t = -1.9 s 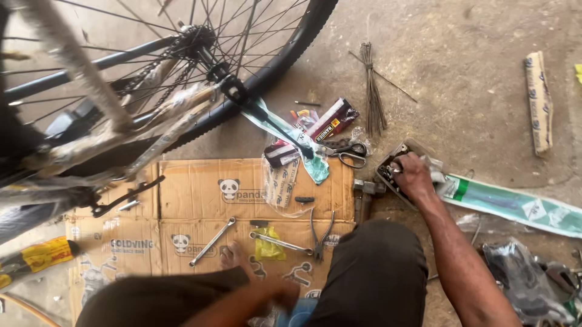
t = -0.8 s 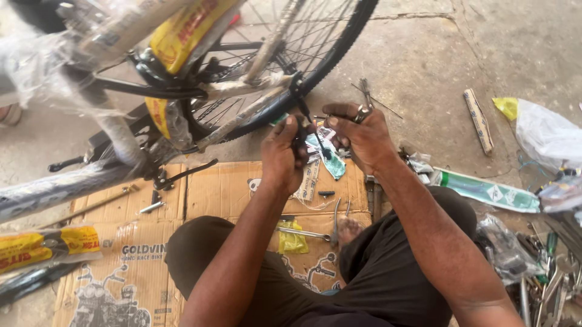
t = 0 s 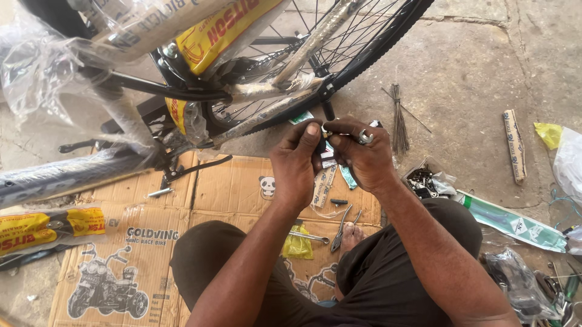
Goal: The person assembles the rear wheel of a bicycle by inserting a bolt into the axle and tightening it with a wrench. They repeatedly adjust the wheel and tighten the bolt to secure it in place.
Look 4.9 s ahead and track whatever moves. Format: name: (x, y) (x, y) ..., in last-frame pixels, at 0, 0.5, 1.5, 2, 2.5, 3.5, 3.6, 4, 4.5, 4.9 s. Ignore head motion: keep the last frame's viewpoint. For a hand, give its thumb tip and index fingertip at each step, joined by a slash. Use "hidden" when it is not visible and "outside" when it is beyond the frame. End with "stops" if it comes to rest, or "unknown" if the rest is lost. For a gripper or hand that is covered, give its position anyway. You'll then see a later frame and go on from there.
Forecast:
small steel wrench: (365, 137) (359, 141) (371, 143) (362, 146) (373, 148) (320, 180) (325, 179) (327, 167) (333, 169) (337, 171)
black brake pad with bolt: (320, 134) (319, 137) (327, 140) (329, 141) (328, 138) (303, 148) (310, 150) (317, 149) (312, 150) (308, 152)
left hand: (314, 128)/(321, 124) (316, 129)/(320, 124) (322, 132)/(327, 128) (324, 133)/(330, 130) (325, 131)/(331, 129) (295, 133)/(300, 128) (306, 136)/(307, 131) (314, 137)/(311, 132) (305, 134)/(309, 132) (296, 136)/(304, 144)
right hand: (334, 140)/(329, 128) (332, 138)/(328, 132) (335, 148)/(335, 136) (341, 135)/(338, 145) (354, 134)/(345, 128) (324, 136)/(315, 148) (330, 132)/(322, 146) (330, 132)/(319, 143) (319, 141)/(316, 140) (329, 144)/(324, 138)

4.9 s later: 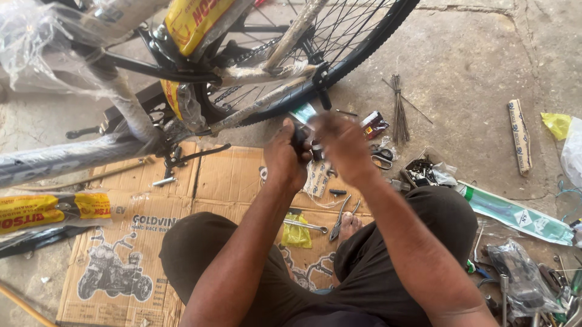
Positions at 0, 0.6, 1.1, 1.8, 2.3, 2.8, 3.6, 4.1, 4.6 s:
small steel wrench: (328, 154) (334, 158) (335, 152) (337, 154) (337, 151) (355, 135) (345, 134) (345, 128) hidden
black brake pad with bolt: (299, 136) (307, 133) (306, 131) (315, 129) (314, 124) (318, 126) (317, 126) (318, 122) (300, 132)
left hand: (287, 121)/(295, 128) (304, 121)/(306, 119) (301, 116)/(304, 111) (310, 119)/(314, 113) (308, 117)/(313, 112) (315, 121)/(320, 117) (320, 126)/(321, 118) (317, 123)/(319, 114) (306, 134)/(303, 119)
right hand: (318, 127)/(314, 121) (337, 106)/(330, 110) (333, 108)/(329, 112) (325, 123)/(324, 114) (328, 122)/(329, 112) (332, 123)/(329, 120) (337, 111)/(338, 122) (341, 122)/(330, 120) (316, 108)/(292, 121)

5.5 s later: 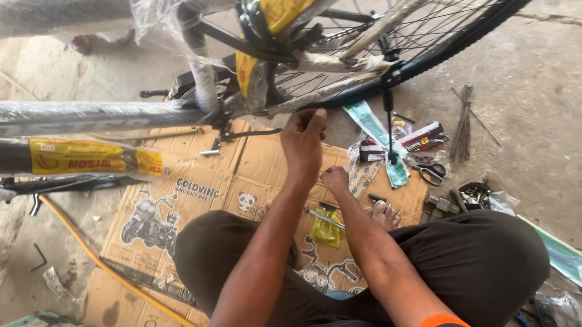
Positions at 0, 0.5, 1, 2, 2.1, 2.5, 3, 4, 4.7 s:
black brake pad with bolt: (307, 116) (306, 108) (298, 94) hidden hidden hidden hidden hidden hidden
black brake pad with bolt: hidden (331, 165) (318, 172) stops
left hand: (320, 112)/(321, 116) (317, 101)/(323, 108) (279, 82)/(295, 86) (291, 52)/(306, 37) (292, 51)/(305, 38) (295, 51)/(308, 36) (296, 54)/(306, 45) (294, 61)/(305, 47) (292, 57)/(304, 42)
right hand: (317, 168)/(322, 168) (320, 142)/(314, 148) (325, 85)/(323, 80) (335, 52)/(334, 44) (335, 53)/(333, 45) (310, 43)/(315, 36) (328, 45)/(339, 54) (315, 45)/(332, 52) (318, 39)/(338, 48)

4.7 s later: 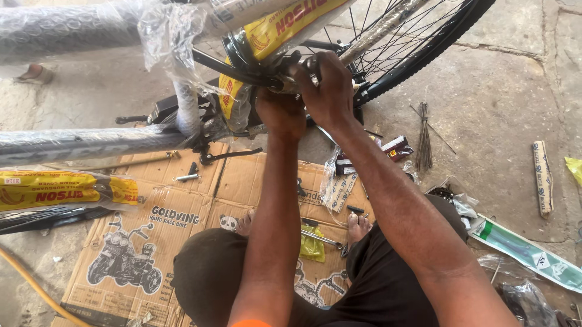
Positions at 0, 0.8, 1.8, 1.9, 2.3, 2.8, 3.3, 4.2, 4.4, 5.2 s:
small steel wrench: (311, 71) (314, 73) (319, 69) (326, 65) (318, 68) (314, 74) (312, 77) (313, 77) (314, 80) (308, 81)
left hand: (270, 81)/(281, 68) (266, 71)/(281, 62) (276, 67)/(282, 57) (278, 71)/(283, 62) (271, 69)/(282, 59) (271, 71)/(283, 68) (277, 71)/(284, 63) (275, 68)/(284, 65) (275, 78)/(282, 69) (276, 77)/(286, 67)
right hand: (296, 65)/(313, 72) (301, 68)/(305, 79) (295, 72)/(301, 75) (297, 74)/(299, 72) (296, 73)/(300, 76) (298, 67)/(305, 88) (302, 69)/(303, 79) (298, 65)/(306, 81) (295, 73)/(301, 68) (298, 67)/(303, 76)

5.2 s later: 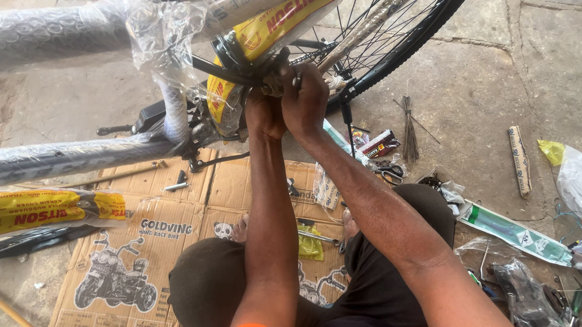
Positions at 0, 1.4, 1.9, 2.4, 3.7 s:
small steel wrench: (296, 80) (300, 79) (322, 68) (390, 77) (401, 56)
black brake pad with bolt: hidden hidden (300, 124) (336, 78) (375, 84)
left hand: (262, 77)/(271, 67) (262, 85)/(267, 74) (290, 112)/(293, 109) (334, 88)/(324, 83) (364, 95)/(355, 66)
right hand: (285, 66)/(290, 74) (283, 71)/(287, 65) (299, 63)/(301, 58) (361, 83)/(360, 76) (389, 49)/(385, 32)

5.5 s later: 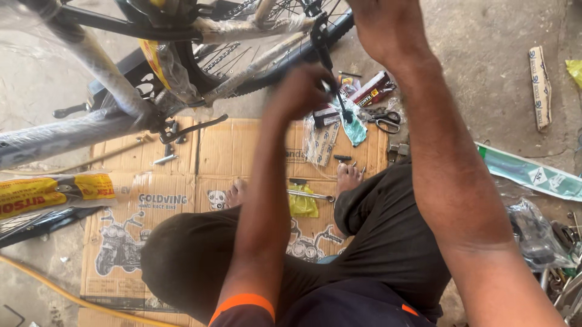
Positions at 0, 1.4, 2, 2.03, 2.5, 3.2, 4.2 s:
small steel wrench: hidden hidden (337, 59) (338, 57) (329, 65) (312, 71) (288, 73)
black brake pad with bolt: (326, 86) (348, 161) stops
black brake pad with bolt: hidden (313, 95) (307, 27) (304, 26) (306, 25) (288, 28) (257, 25)
left hand: (332, 99)/(336, 87) (323, 106)/(318, 94) (307, 41)/(296, 10) (306, 40)/(295, 8) (307, 41)/(300, 6) (288, 42)/(283, 4) (253, 35)/(255, 25)

